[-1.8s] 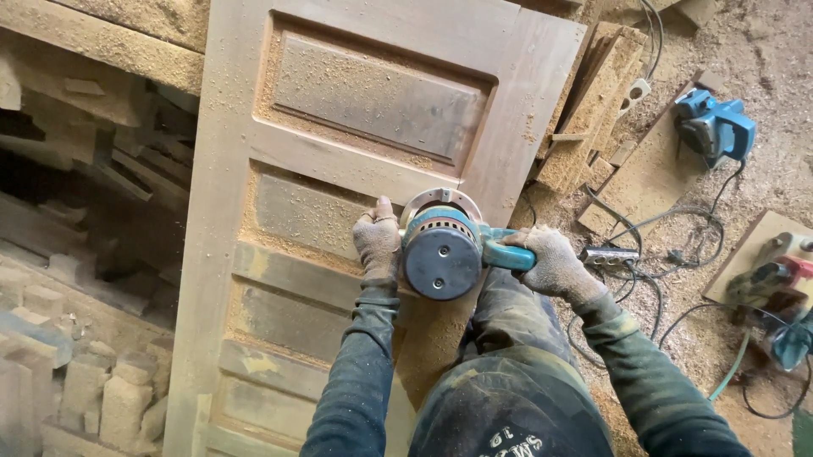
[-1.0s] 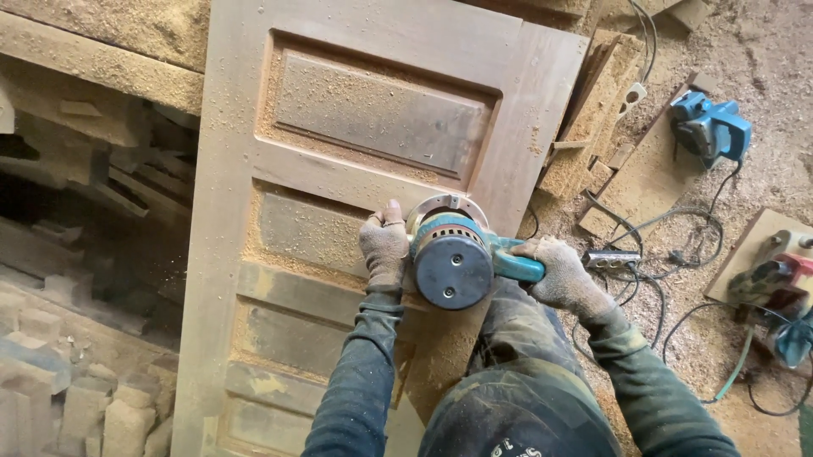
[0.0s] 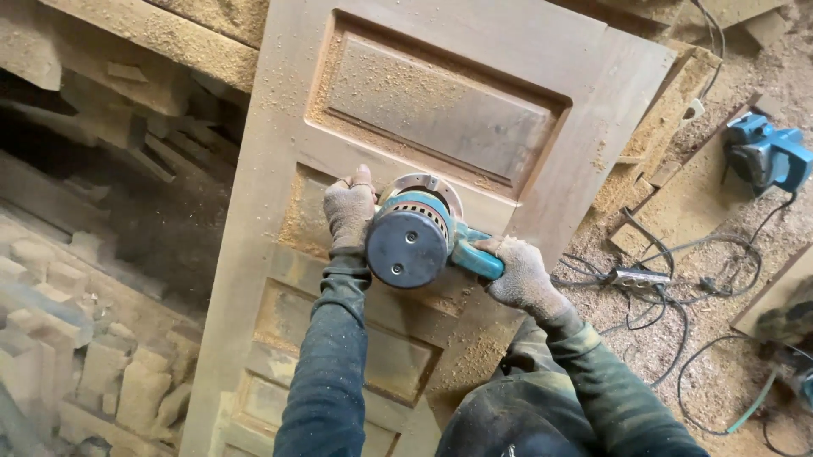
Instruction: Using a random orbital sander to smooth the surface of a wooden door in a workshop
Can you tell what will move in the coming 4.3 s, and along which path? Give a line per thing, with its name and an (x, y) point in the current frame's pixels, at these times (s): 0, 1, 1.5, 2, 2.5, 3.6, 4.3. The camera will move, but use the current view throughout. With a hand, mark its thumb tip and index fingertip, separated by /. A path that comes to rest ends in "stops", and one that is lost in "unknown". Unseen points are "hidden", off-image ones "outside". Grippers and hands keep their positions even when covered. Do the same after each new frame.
teal handheld router with dark round top: (413, 239) (312, 197) (281, 184) (269, 179) (269, 177) (255, 240) (257, 248)
left hand: (363, 167)/(374, 191) (263, 134)/(278, 157) (237, 125)/(251, 147) (230, 122)/(245, 145) (225, 120)/(238, 140) (208, 195)/(229, 212) (204, 210)/(226, 227)
right hand: (479, 281)/(471, 246) (384, 237)/(373, 204) (359, 223)/(350, 192) (347, 215)/(339, 186) (346, 215)/(336, 184) (327, 258)/(317, 233) (329, 263)/(314, 239)

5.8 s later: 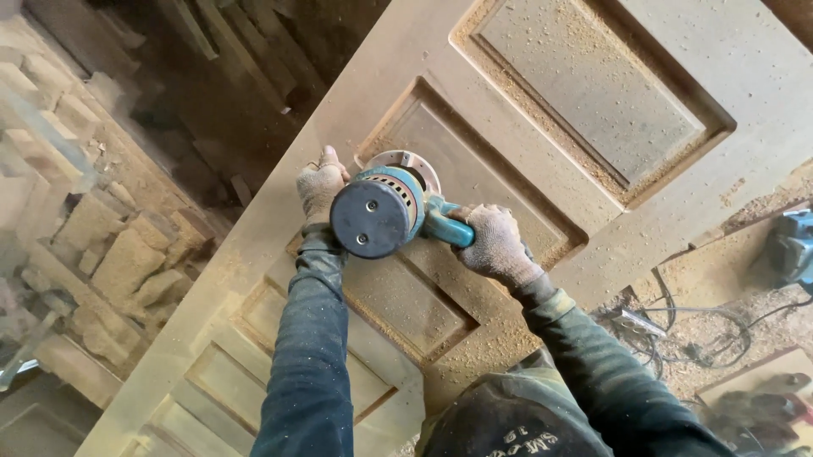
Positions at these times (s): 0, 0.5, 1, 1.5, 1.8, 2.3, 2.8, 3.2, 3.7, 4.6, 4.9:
teal handheld router with dark round top: (382, 211) (402, 233) (424, 250) (447, 267) (458, 278) (477, 294) (488, 307) (496, 314) (500, 320) (505, 325) (508, 327)
left hand: (328, 151)/(346, 173) (351, 171)/(367, 195) (372, 185)/(388, 209) (396, 202)/(409, 222) (409, 211)/(421, 233) (435, 225)/(446, 250) (449, 236)/(459, 259) (458, 241)/(464, 262) (466, 246)/(472, 268) (475, 250)/(480, 270) (475, 251)/(481, 270)
right hand: (455, 245)/(448, 222) (480, 268)/(470, 244) (499, 290)/(488, 264) (515, 314)/(509, 284) (524, 325)/(519, 296) (536, 344)/(534, 315) (542, 360)/(544, 330) (551, 371)/(551, 341) (552, 377)/(554, 344) (555, 378)/(556, 347) (561, 384)/(560, 352)

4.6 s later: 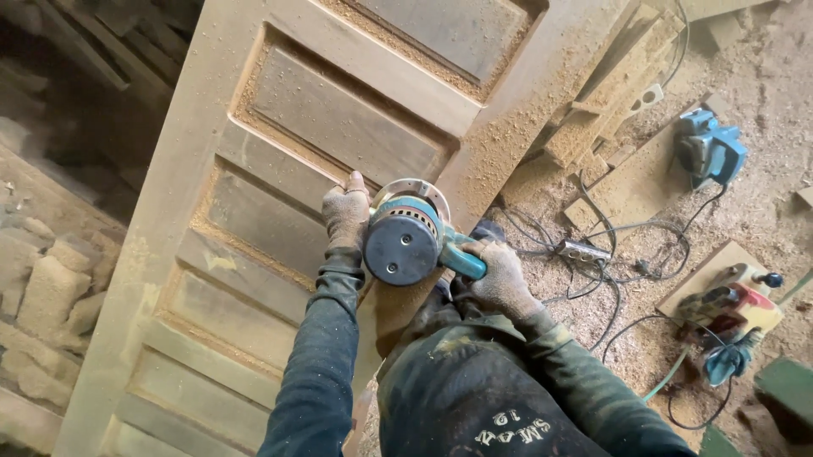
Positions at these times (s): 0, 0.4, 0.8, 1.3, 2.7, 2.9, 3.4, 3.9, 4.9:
teal handheld router with dark round top: (405, 240) (407, 240) (416, 225) (427, 209) (447, 178) (450, 172) (458, 159) (462, 153) (419, 219)
left hand: (358, 173)/(371, 193) (359, 175)/(372, 194) (366, 157)/(379, 179) (375, 141)/(386, 163) (394, 104)/(400, 125) (395, 100)/(399, 118) (402, 86)/(409, 106) (398, 87)/(410, 106) (354, 167)/(371, 185)
right hand: (464, 279)/(458, 250) (468, 281)/(460, 252) (472, 268)/(467, 237) (486, 250)/(479, 220) (508, 225)/(503, 191) (511, 219)/(506, 185) (515, 205)/(512, 173) (522, 191)/(517, 161) (488, 247)/(475, 217)

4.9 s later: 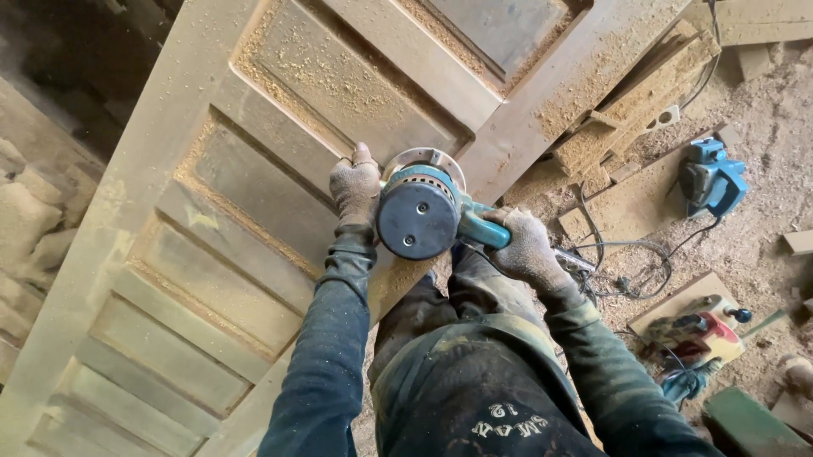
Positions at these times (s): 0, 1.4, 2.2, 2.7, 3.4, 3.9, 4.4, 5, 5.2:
teal handheld router with dark round top: (420, 209) (411, 232) (351, 185) (309, 146) (260, 103) (236, 81) (207, 59) (191, 48) (193, 48)
left hand: (361, 143)/(376, 165) (344, 170)/(361, 189) (279, 127)/(301, 148) (229, 96)/(255, 116) (178, 63)/(207, 82) (148, 44)/(182, 64) (121, 25)/(153, 45) (105, 11)/(134, 33) (110, 9)/(137, 32)
right hand: (486, 250)/(478, 218) (471, 267)/(461, 238) (426, 212)/(416, 182) (388, 172)/(375, 141) (345, 120)/(328, 95) (324, 101)/(306, 73) (293, 73)/(276, 55) (275, 60)/(262, 48) (276, 59)/(262, 46)

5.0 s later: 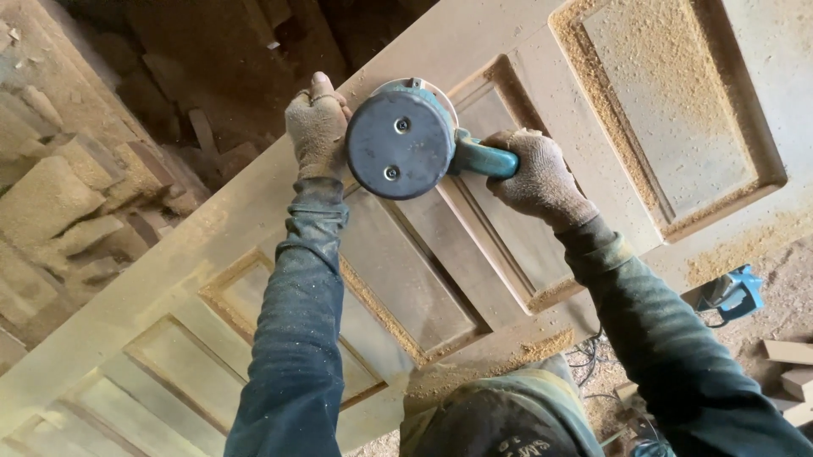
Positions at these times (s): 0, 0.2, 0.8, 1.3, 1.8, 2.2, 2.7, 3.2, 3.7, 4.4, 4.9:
teal handheld router with dark round top: (401, 141) (402, 140) (410, 130) (440, 110) (471, 87) (490, 71) (504, 59) (513, 50) (513, 50) (527, 77) (540, 109)
left hand: (315, 74)/(341, 107) (320, 73)/(343, 106) (332, 58)/(354, 91) (362, 31)/(375, 59) (395, 1)/(406, 35) outside/(423, 16) outside/(439, 1) outside outside outside/(452, 22) (467, 23)/(462, 55)
right hand: (494, 181)/(476, 159) (494, 180)/(477, 158) (502, 174)/(484, 147) (528, 164)/(508, 134) (540, 137)/(535, 126) (568, 132)/(555, 114) (586, 128)/(573, 100) (592, 124)/(578, 100) (596, 122)/(581, 93) (613, 142)/(597, 109) (625, 166)/(611, 139)

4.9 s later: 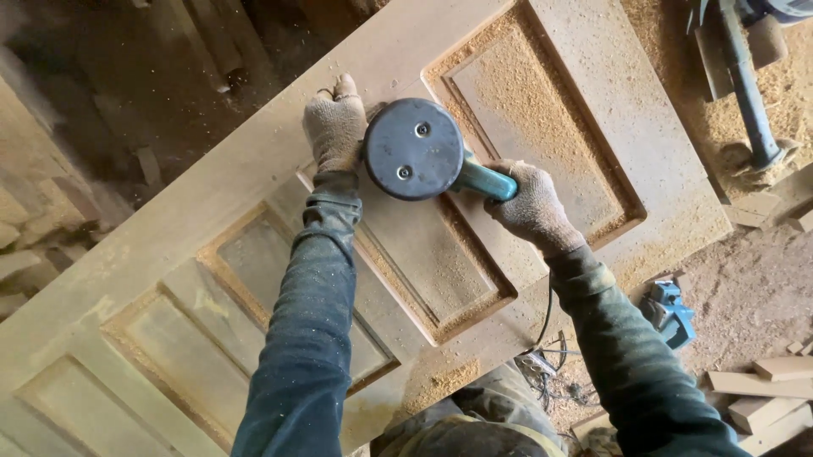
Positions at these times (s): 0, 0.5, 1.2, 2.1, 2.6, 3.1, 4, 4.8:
teal handheld router with dark round top: (415, 150) (437, 184) (471, 238) (502, 290) (514, 310) (520, 318) (521, 326) (499, 342)
left hand: (342, 76)/(350, 102) (375, 112)/(375, 133) (408, 163)/(406, 179) (447, 217)/(440, 227) (465, 236)/(459, 245) (473, 245)/(465, 250) (481, 251)/(474, 255) (453, 266)/(459, 283)
right hand: (491, 201)/(479, 177) (503, 234)/(497, 199) (533, 278)/(528, 245) (560, 329)/(556, 299) (571, 351)/(566, 322) (573, 362)/(570, 331) (569, 373)/(570, 343) (546, 388)/(546, 362)

